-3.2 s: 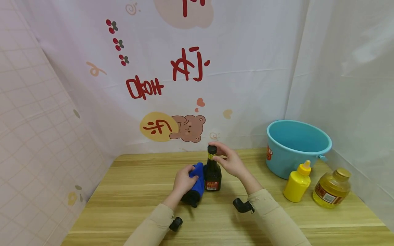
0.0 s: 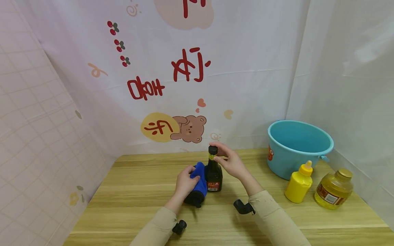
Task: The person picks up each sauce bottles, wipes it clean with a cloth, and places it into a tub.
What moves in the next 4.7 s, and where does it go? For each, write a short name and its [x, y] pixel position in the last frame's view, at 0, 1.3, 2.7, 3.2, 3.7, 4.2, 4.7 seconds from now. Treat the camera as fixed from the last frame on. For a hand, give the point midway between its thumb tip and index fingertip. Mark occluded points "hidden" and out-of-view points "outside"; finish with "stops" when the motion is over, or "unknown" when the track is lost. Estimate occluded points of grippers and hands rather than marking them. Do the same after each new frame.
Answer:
blue cleaning cloth: [198, 184] [186, 178] [187, 180] [189, 180] [186, 183] stops
dark soy sauce bottle: [214, 173] [213, 172] [225, 170] [248, 142] [279, 119] [295, 115] [285, 127]
left hand: [199, 176] [188, 172] [188, 177] [190, 178] [188, 181] stops
right hand: [212, 152] [211, 150] [225, 150] [255, 117] [291, 90] [304, 87] [291, 103]

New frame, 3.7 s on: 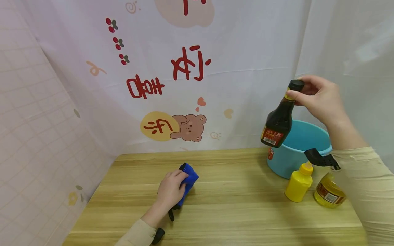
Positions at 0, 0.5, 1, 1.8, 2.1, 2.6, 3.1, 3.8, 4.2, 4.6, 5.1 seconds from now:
blue cleaning cloth: [187, 182] [186, 184] [186, 184] [190, 183] [192, 182] [199, 182] [202, 182] [206, 180] [211, 182] [214, 182] [217, 184]
dark soy sauce bottle: [280, 118] [296, 115] [286, 126] [283, 138] stops
left hand: [188, 181] [187, 182] [188, 183] [192, 182] [194, 180] [201, 181] [204, 181] [207, 178] [213, 179] [216, 178] [219, 179]
right hand: [293, 90] [306, 86] [292, 102] [288, 125] [287, 128] [290, 126] [289, 124] [306, 135] [312, 148] [315, 157] [309, 166]

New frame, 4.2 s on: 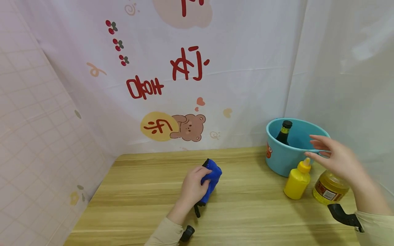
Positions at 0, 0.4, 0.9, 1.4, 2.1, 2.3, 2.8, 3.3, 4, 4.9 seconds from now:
blue cleaning cloth: [210, 180] [213, 181] [216, 183] [218, 185] [215, 184] [214, 184] [206, 177] [202, 177] [200, 176] [200, 171]
yellow squeeze bottle: [298, 180] [298, 180] [298, 180] [298, 181] [282, 176] [268, 173] [239, 171] [225, 173] [217, 175] [216, 175]
left hand: [212, 177] [215, 177] [219, 177] [221, 179] [218, 179] [216, 178] [207, 171] [203, 170] [200, 169] [200, 164]
right hand: [309, 146] [312, 155] [306, 164] [305, 167] [289, 164] [275, 162] [244, 160] [226, 161] [218, 163] [216, 162]

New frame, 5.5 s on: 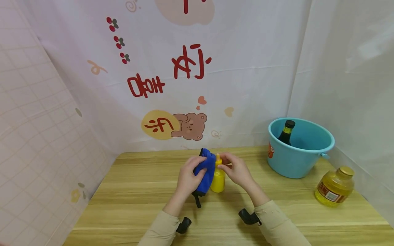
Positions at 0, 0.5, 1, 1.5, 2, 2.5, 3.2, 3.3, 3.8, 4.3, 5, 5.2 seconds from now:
blue cleaning cloth: [205, 172] [203, 178] [202, 181] [202, 188] [204, 191] [196, 177] [206, 171] [206, 172] [206, 175] [206, 177] [204, 181] [203, 182]
left hand: [207, 164] [208, 173] [206, 179] [206, 188] [207, 191] [200, 176] [209, 169] [209, 170] [210, 175] [209, 177] [207, 179] [207, 181]

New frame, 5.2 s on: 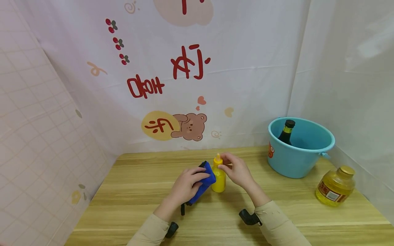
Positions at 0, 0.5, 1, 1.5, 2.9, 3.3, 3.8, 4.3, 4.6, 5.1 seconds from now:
blue cleaning cloth: [203, 182] [203, 189] [204, 192] [200, 192] [197, 170] [202, 174] [202, 176] [200, 179] [199, 183] [201, 191]
left hand: [207, 181] [207, 189] [208, 192] [205, 189] [202, 168] [206, 173] [206, 176] [204, 179] [203, 183] [205, 191]

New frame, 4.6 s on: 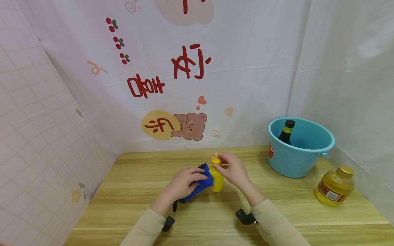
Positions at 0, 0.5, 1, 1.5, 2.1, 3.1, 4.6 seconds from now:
blue cleaning cloth: [199, 183] [201, 191] [195, 181] [198, 172] [202, 176] [201, 189] [198, 176]
left hand: [204, 183] [206, 191] [199, 179] [203, 170] [206, 175] [205, 190] [202, 175]

